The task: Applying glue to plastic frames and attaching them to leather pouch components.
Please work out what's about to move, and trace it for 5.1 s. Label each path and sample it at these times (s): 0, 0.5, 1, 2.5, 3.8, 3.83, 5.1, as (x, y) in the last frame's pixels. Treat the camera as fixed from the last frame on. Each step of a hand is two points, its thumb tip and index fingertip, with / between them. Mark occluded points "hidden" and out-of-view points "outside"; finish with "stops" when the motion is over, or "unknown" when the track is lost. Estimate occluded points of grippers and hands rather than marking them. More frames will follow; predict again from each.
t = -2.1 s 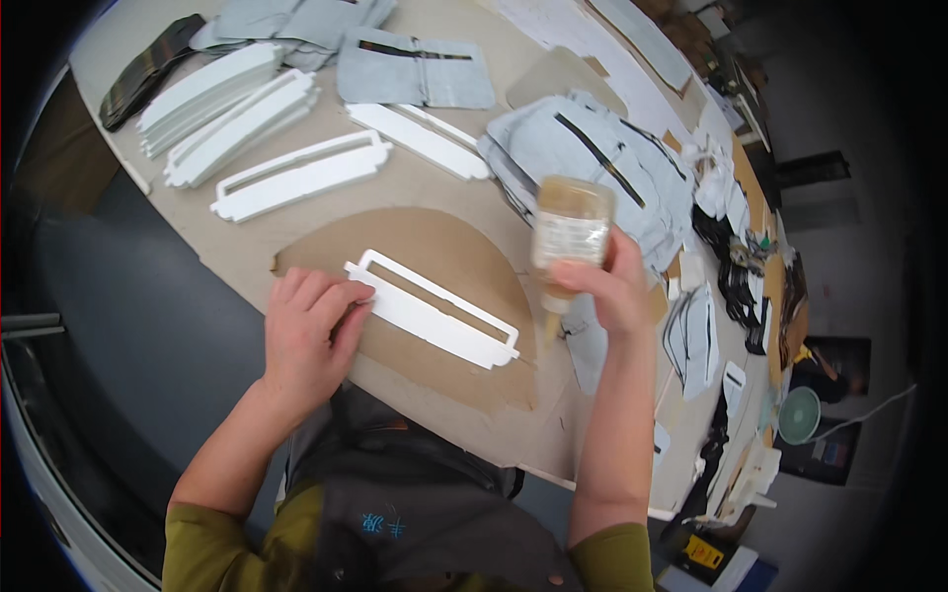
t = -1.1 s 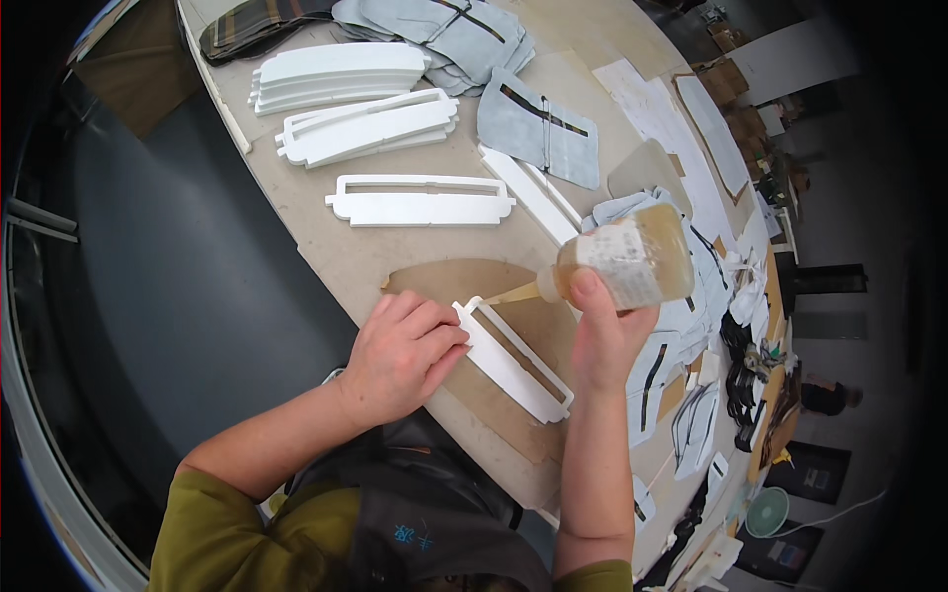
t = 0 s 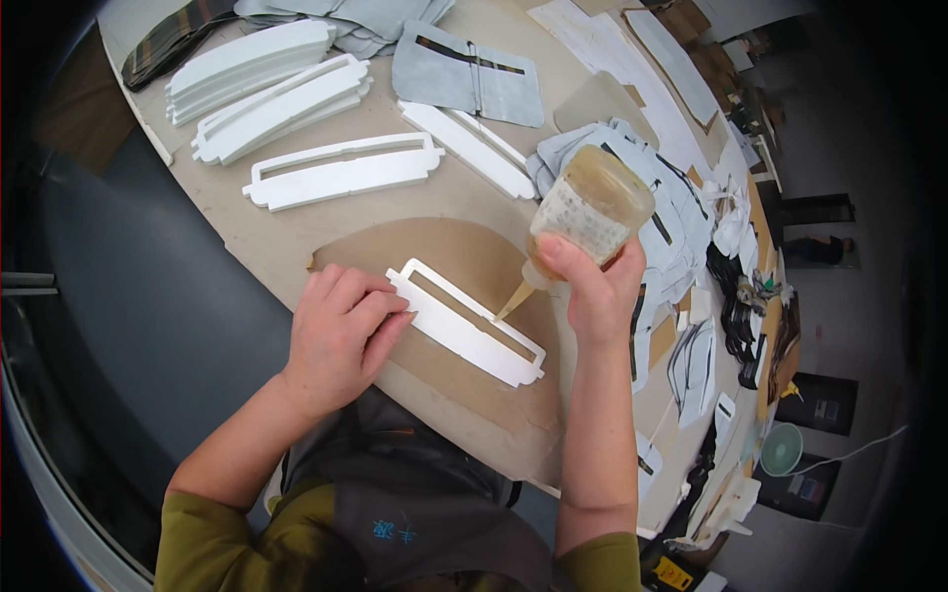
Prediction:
glue squeeze bottle: (588, 219) (644, 280) (685, 338) (553, 244) (617, 302) (614, 300) hidden
thin white slotted plastic frame: (464, 329) (464, 329) (464, 329) (464, 329) (464, 329) (464, 329) (500, 348)
left hand: (398, 318)/(397, 308) (388, 314)/(386, 306) (387, 311)/(386, 291) (378, 298)/(394, 284) (466, 374)/(491, 363) (467, 372)/(490, 362) (476, 361)/(482, 351)
right hand: (544, 242)/(573, 193) (607, 288)/(629, 253) (701, 338)/(659, 300) (503, 269)/(541, 214) (575, 318)/(608, 276) (570, 319)/(607, 276) (674, 462)/(688, 452)

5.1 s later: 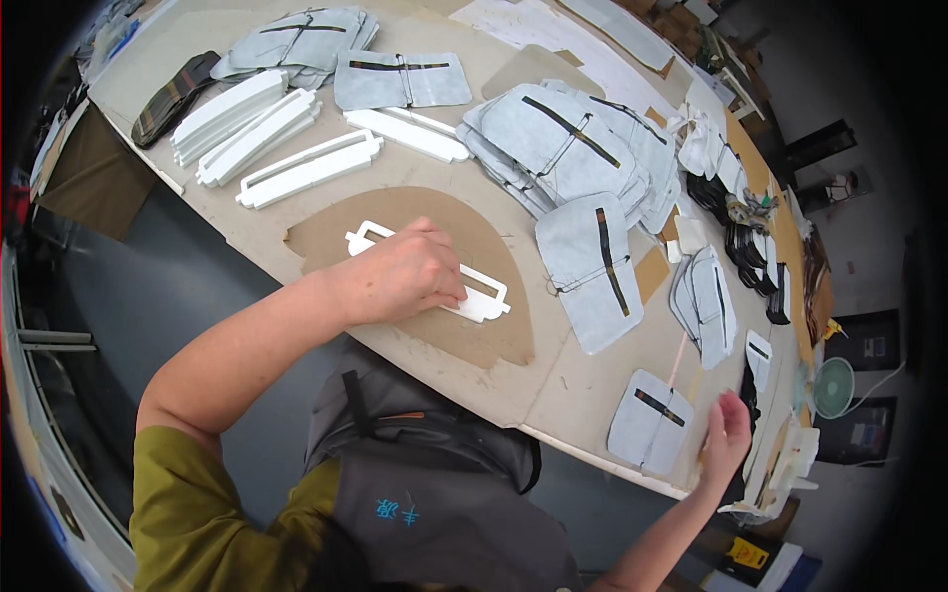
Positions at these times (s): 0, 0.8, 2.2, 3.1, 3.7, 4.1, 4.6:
thin white slotted plastic frame: (465, 293) (445, 279) (161, 52) (692, 417) (681, 426) (679, 421) (652, 402)
left hand: (449, 312)/(453, 302) (429, 306)/(452, 292) (161, 50)/(157, 57) (655, 398)/(666, 398) (659, 368)/(655, 350) (634, 387)/(632, 376) (615, 372)/(604, 369)
right hand: (707, 411)/(721, 398) (428, 368)/(443, 321) (414, 340)/(433, 307) (680, 430)/(722, 406) (689, 440)/(698, 440) (691, 439)/(695, 436) (669, 412)/(670, 408)

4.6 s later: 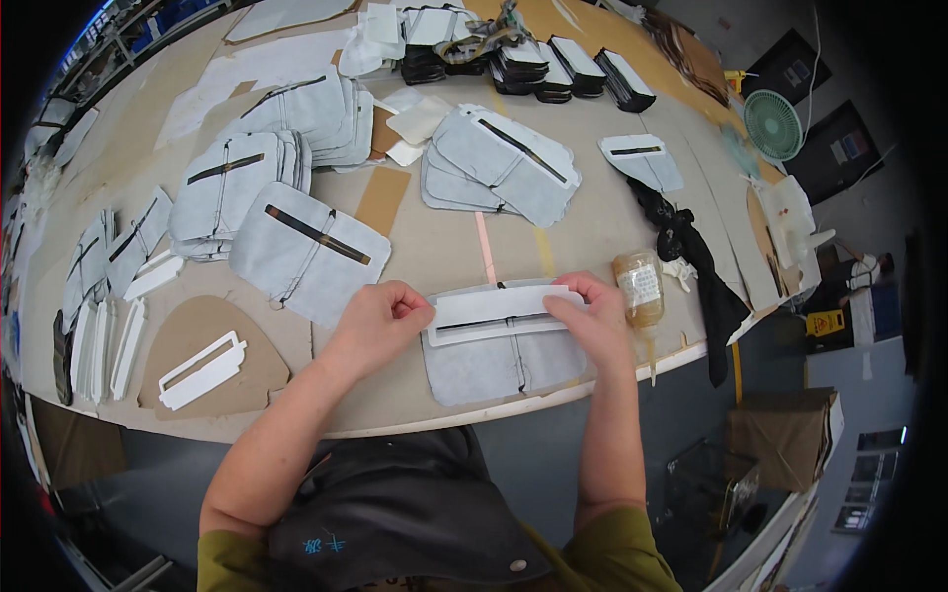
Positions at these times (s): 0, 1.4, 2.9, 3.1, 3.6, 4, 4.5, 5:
thin white slotted plastic frame: (499, 311) (499, 310) (520, 303) (521, 303) (520, 302) (521, 302) (513, 301) (496, 310)
left hand: (427, 314)/(419, 318) (429, 315)/(420, 316) (499, 325)/(507, 313) (498, 326)/(508, 313) (496, 327)/(506, 313) (498, 327)/(506, 314) (486, 325)/(498, 306) (468, 362)/(473, 316)
right hand: (547, 300)/(550, 293) (546, 299)/(556, 296) (563, 292)/(563, 280) (566, 298)/(565, 283) (563, 297)/(562, 288) (569, 303)/(569, 285) (564, 322)/(563, 298) (572, 318)/(568, 303)

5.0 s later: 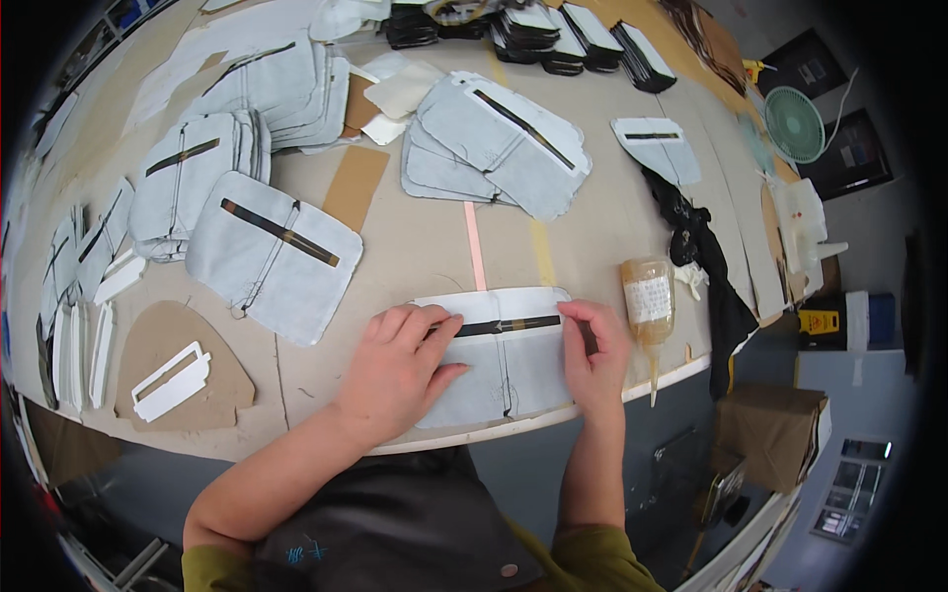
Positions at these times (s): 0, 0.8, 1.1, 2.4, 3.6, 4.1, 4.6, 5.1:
left hand: (451, 372)/(457, 324) (413, 383)/(418, 349) (412, 383)/(422, 355) (402, 382)/(415, 351) (410, 379)/(415, 330) (407, 378)/(413, 331) (409, 378)/(414, 334) (412, 372)/(411, 316)
right hand: (570, 324)/(566, 309) (503, 321)/(504, 306) (501, 339)/(500, 307) (447, 340)/(445, 331) (457, 351)/(444, 328) (455, 358)/(441, 338) (456, 355)/(444, 332) (435, 353)/(423, 339)

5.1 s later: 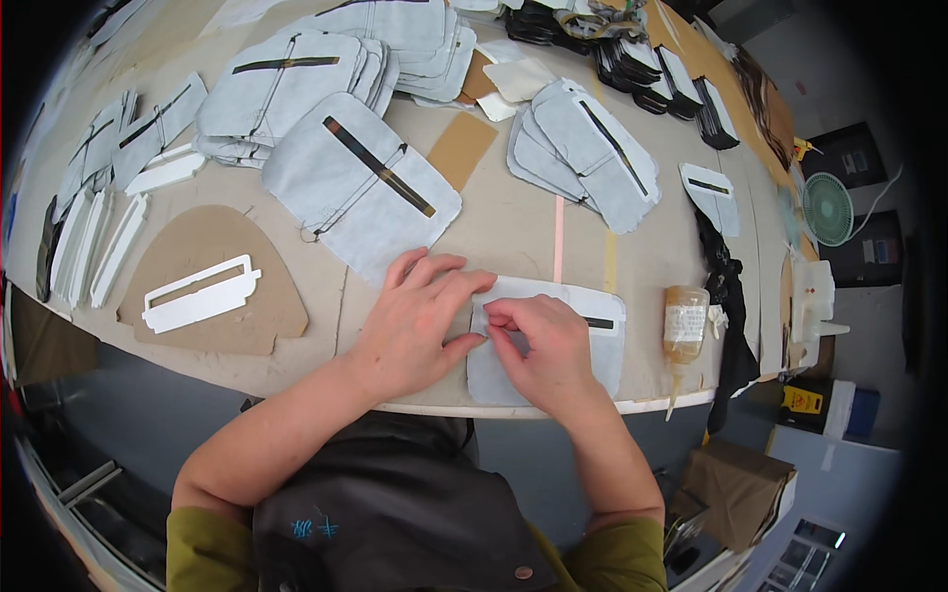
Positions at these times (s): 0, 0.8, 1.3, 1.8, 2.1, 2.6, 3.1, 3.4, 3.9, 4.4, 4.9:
left hand: (467, 340)/(488, 284) (471, 339)/(489, 281) (472, 341)/(489, 284) (470, 343)/(493, 287) (470, 342)/(491, 291) (467, 345)/(490, 298) (464, 347)/(486, 298) (463, 348)/(487, 312) (448, 342)/(464, 317) (474, 340)/(493, 288) (497, 357)/(535, 325)
right hand: (496, 326)/(493, 309) (492, 327)/(483, 308) (532, 317)/(541, 291) (522, 322)/(510, 299) (516, 324)/(501, 302) (513, 326)/(503, 304) (508, 326)/(506, 306) unknown

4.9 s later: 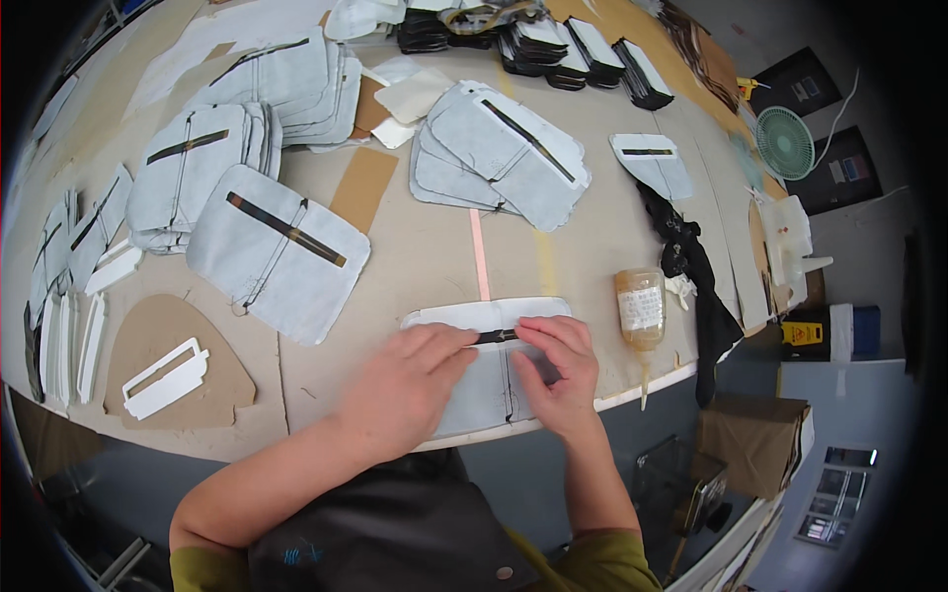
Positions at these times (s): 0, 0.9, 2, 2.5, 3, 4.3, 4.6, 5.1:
left hand: (445, 385)/(474, 348) (501, 349)/(530, 316) (489, 354)/(527, 329) (466, 383)/(483, 353) (472, 385)/(491, 351) (468, 376)/(479, 340) (465, 375)/(480, 339) (437, 379)/(454, 347)
right hand: (518, 356)/(522, 330) (557, 344)/(573, 303) (558, 338)/(567, 305) (556, 342)/(560, 308) (516, 349)/(523, 326) (489, 313)/(489, 301) (493, 311)/(492, 299) (503, 322)/(501, 311)

